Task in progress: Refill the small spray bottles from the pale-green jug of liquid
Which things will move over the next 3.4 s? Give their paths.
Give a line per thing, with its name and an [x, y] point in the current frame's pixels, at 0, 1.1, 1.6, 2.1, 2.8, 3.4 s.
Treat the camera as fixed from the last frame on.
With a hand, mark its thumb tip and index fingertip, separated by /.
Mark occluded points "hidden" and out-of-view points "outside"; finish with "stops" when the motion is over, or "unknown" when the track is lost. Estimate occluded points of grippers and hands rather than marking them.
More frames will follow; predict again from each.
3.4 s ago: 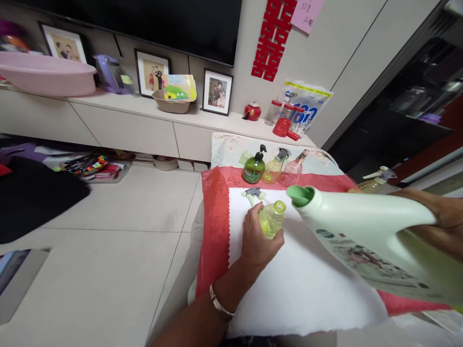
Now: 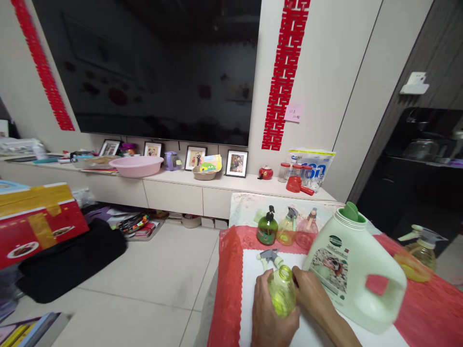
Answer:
yellow-green clear bottle: [282, 292] [285, 293] [286, 295] [281, 298] [289, 305] [289, 308]
grey and pale-green trigger spray head: [270, 257] [351, 225] [304, 241] [308, 274] [307, 274] [290, 273]
left hand: [286, 309]/[272, 271] [294, 309]/[278, 270] [295, 305]/[279, 272] [281, 304]/[273, 268] [301, 276]/[304, 256] [288, 275]/[291, 260]
right hand: [288, 279]/[293, 283] [316, 255]/[315, 257] [295, 268]/[289, 271] [292, 271]/[287, 273] [292, 280]/[282, 275] [291, 279]/[278, 267]

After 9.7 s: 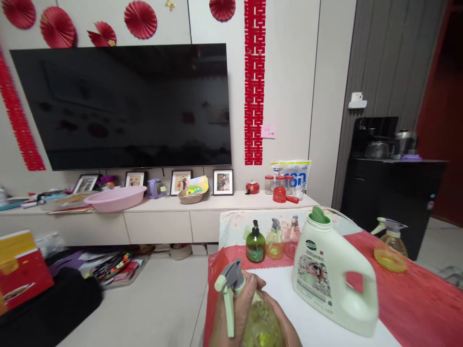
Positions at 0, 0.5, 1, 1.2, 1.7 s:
yellow-green clear bottle: [261, 328] [260, 328] [260, 326] [269, 315] [276, 300]
grey and pale-green trigger spray head: [231, 281] [234, 281] [234, 277] [256, 260] [270, 248]
left hand: [258, 270]/[260, 285] [258, 274]/[263, 290] [257, 276]/[257, 276] [260, 281]/[261, 271] [258, 292]/[278, 284]

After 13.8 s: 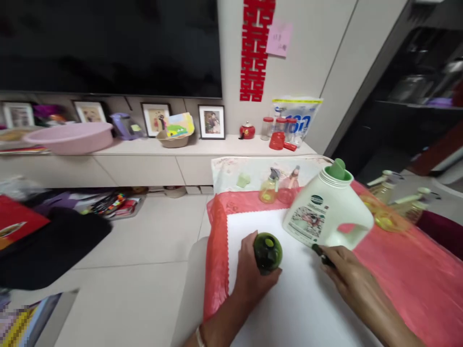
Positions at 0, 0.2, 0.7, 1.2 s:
black pump head: [323, 255] [312, 267] [306, 273] [306, 273]
right hand: [329, 264]/[319, 250] [320, 273]/[306, 260] [342, 260]/[337, 250] [348, 230]/[350, 226]

